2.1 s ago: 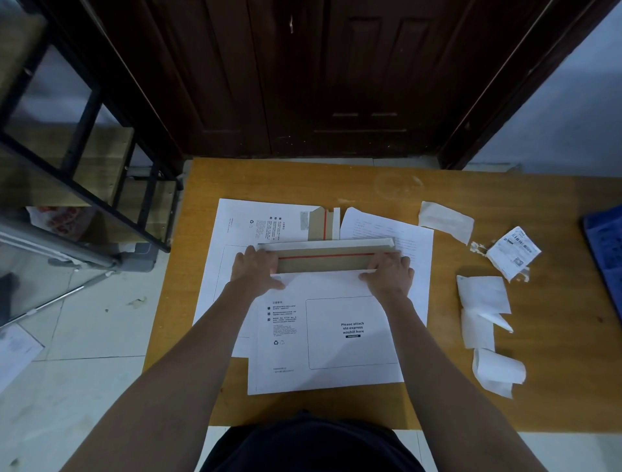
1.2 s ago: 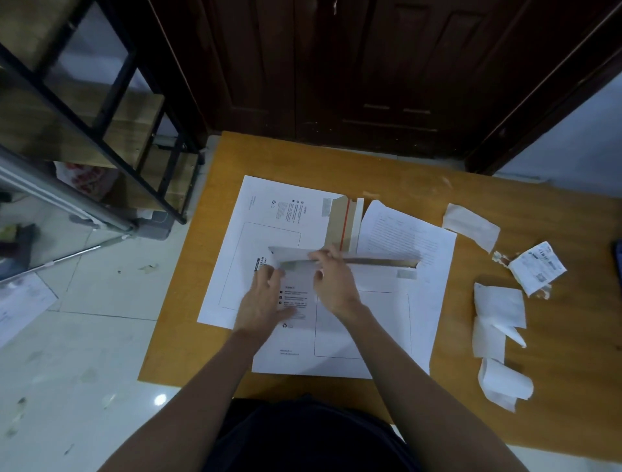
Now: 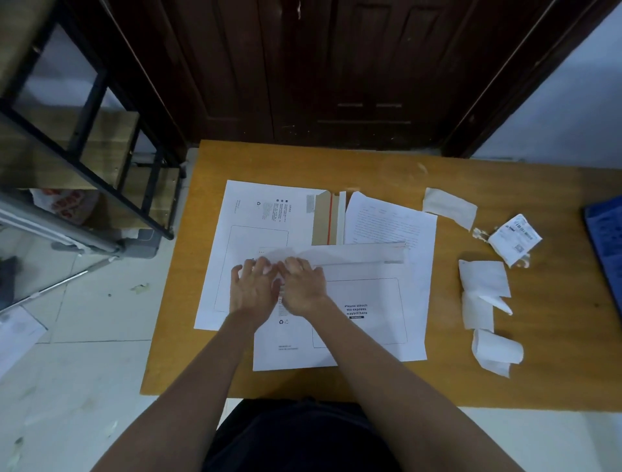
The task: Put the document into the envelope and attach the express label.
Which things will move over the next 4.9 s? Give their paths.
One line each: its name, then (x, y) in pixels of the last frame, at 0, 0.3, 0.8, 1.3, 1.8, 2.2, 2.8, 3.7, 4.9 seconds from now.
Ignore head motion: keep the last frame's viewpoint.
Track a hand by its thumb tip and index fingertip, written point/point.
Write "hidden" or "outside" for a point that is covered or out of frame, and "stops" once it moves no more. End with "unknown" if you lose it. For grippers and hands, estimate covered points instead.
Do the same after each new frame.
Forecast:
white STO express envelope: (332, 307) (329, 306) (318, 309) (327, 306) (327, 306) (334, 308) (336, 307) stops
creased white paper with pointed fold: (485, 281) (485, 281) (485, 281) (485, 281) (485, 281) (485, 281) (485, 281) (485, 281) (507, 283)
left hand: (277, 274)/(277, 262) (292, 245)/(291, 233) (363, 273)/(374, 252) (378, 275)/(384, 255) (385, 282)/(388, 254) (384, 275)/(384, 252) (384, 282)/(385, 259) (271, 283)/(272, 258) (474, 283)/(466, 248)
right hand: (286, 290)/(279, 261) (341, 264)/(334, 250) (392, 281)/(398, 251) (383, 282)/(387, 256) (385, 281)/(392, 257) (397, 277)/(394, 261) (394, 288)/(394, 261) (294, 295)/(283, 262) (521, 269)/(513, 254)

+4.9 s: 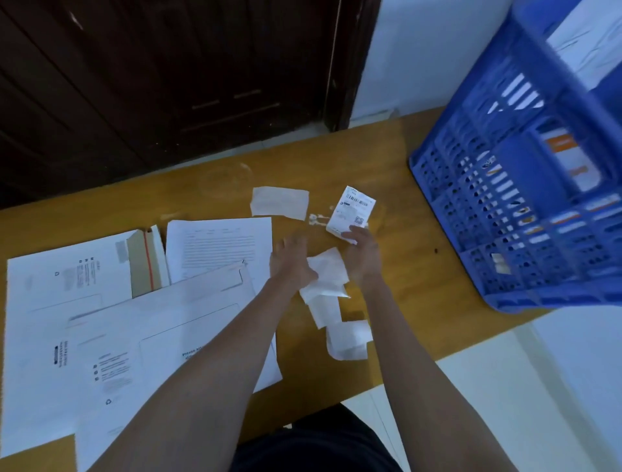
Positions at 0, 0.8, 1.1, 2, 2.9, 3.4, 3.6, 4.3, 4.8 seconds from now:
printed express label: (351, 213) (350, 214) (303, 235) (268, 277) (258, 263) (248, 259) (247, 256) (249, 269) (253, 274)
creased white paper with pointed fold: (327, 272) (299, 277) (266, 318) stops
left hand: (315, 275)/(302, 240) (264, 262)/(254, 240) (285, 242)/(281, 244) (250, 266)/(254, 261) (232, 263)/(234, 267) (220, 262)/(223, 263) (217, 263)/(221, 263) (237, 257)/(230, 268) (231, 263)/(225, 259)
right hand: (352, 245)/(345, 231) (356, 250)/(346, 234) (297, 267)/(284, 256) (273, 265)/(271, 263) (243, 272)/(246, 280) (240, 278)/(246, 286) (245, 280)/(246, 270) (246, 268)/(249, 272) (253, 273)/(253, 274)

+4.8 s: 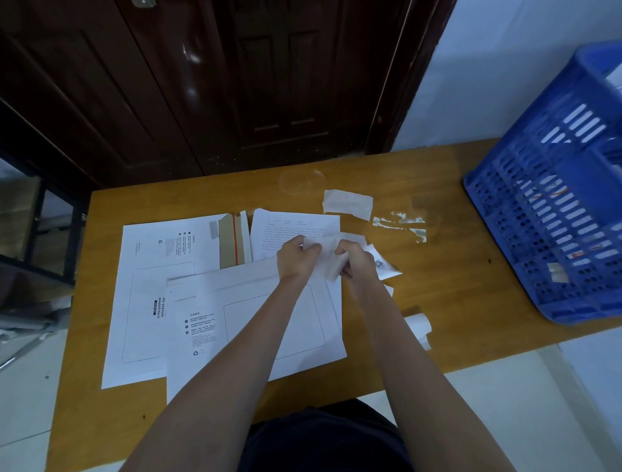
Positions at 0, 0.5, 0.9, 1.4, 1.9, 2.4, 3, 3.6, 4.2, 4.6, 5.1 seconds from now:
printed express label: (328, 257) (329, 257) (323, 256) (331, 254) (341, 243) (334, 247) (333, 253) (327, 262) (328, 262) (332, 258) (333, 252)
left hand: (316, 243)/(307, 241) (320, 238)/(319, 243) (309, 236)/(311, 243) (338, 240)/(332, 240) (340, 245)/(335, 248) (311, 246)/(311, 240) (337, 253)/(316, 233) (315, 240)/(314, 244) (322, 243)/(323, 244) (320, 246)/(322, 249) (310, 242)/(311, 246)
right hand: (336, 252)/(335, 253) (332, 245)/(331, 247) (331, 245)/(331, 245) (337, 238)/(334, 250) (337, 241)/(337, 253) (336, 252)/(337, 250) (336, 256)/(347, 245) (333, 249)/(333, 247) (338, 248)/(336, 250) (342, 235)/(335, 247) (348, 247)/(340, 251)

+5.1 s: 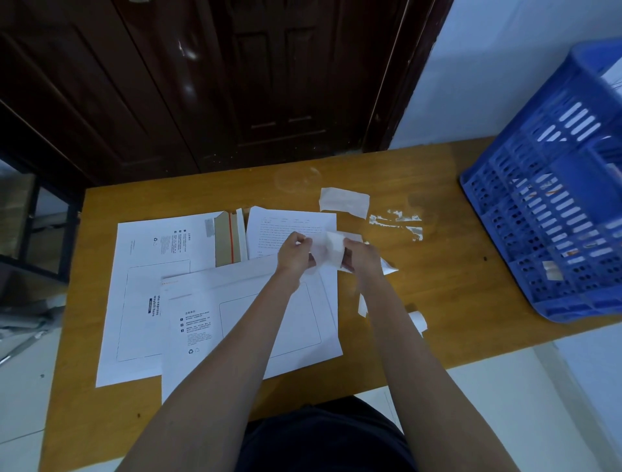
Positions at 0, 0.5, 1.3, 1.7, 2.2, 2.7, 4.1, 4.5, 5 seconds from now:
printed express label: (329, 250) (329, 251) (331, 253) (330, 251) (335, 244) (330, 252) (337, 262) (361, 263) (359, 293)
translucent label backing sheet: hidden hidden hidden hidden hidden hidden (307, 250) (303, 242) (367, 223)
left hand: (306, 240)/(307, 244) (314, 234)/(311, 238) (318, 240)/(313, 240) (306, 233)/(306, 237) (309, 218)/(307, 224) (304, 226)/(303, 231) (288, 243)/(290, 235) (290, 234)/(283, 232) (353, 232)/(352, 232)
right hand: (344, 245)/(336, 249) (328, 249)/(329, 247) (331, 245)/(334, 250) (335, 246)/(335, 248) (335, 225)/(327, 243) (336, 246)/(333, 256) (349, 261)/(350, 265) (356, 260)/(358, 260) (355, 281)/(358, 279)

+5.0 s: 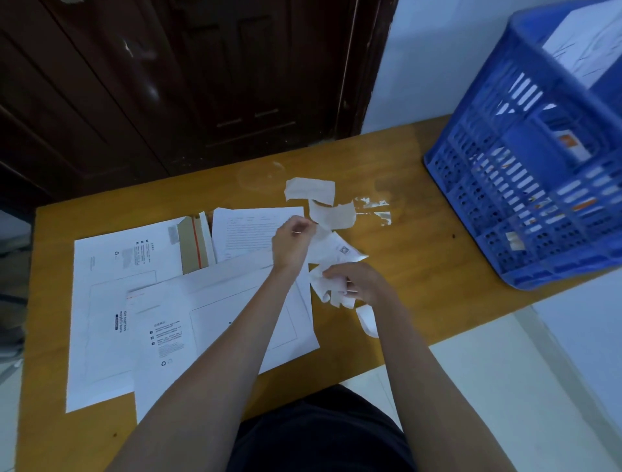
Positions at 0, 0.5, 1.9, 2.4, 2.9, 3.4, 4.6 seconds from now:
printed express label: (328, 285) (301, 281) (238, 307) (239, 308) (240, 308) (239, 306) (242, 319)
left hand: (314, 225)/(314, 225) (310, 287)/(298, 266) (219, 299)/(220, 307) (218, 307)/(221, 311) (216, 307)/(219, 312) (230, 294)/(219, 314) (235, 350)/(216, 331)
right hand: (322, 274)/(326, 272) (295, 279)/(296, 276) (245, 292)/(255, 298) (245, 294)/(256, 298) (246, 293)/(259, 298) (237, 293)/(258, 294) (250, 345)/(271, 307)

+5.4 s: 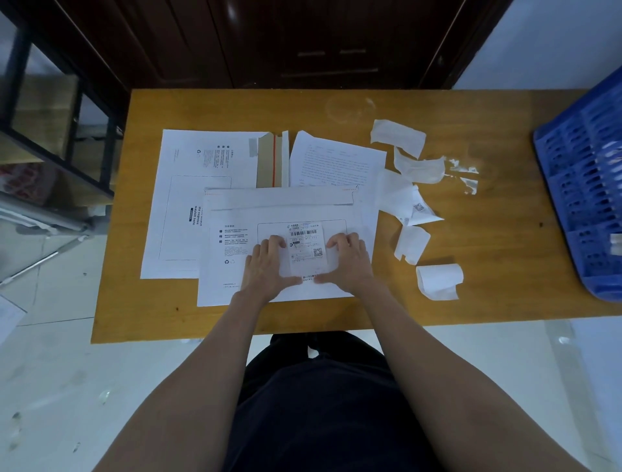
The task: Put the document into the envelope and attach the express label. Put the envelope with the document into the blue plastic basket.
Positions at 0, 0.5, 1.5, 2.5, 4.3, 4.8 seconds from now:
white STO express envelope: (280, 245) (280, 245) (269, 248) (273, 138) outside outside
printed express label: (306, 249) (307, 249) (309, 264) hidden hidden hidden
left hand: (301, 279)/(281, 245) (302, 282)/(291, 219) (351, 196)/(316, 202) (263, 72)/(277, 88) unknown
right hand: (314, 280)/(330, 245) (321, 282)/(314, 222) (353, 179)/(336, 210) (345, 169)/(325, 199) outside outside

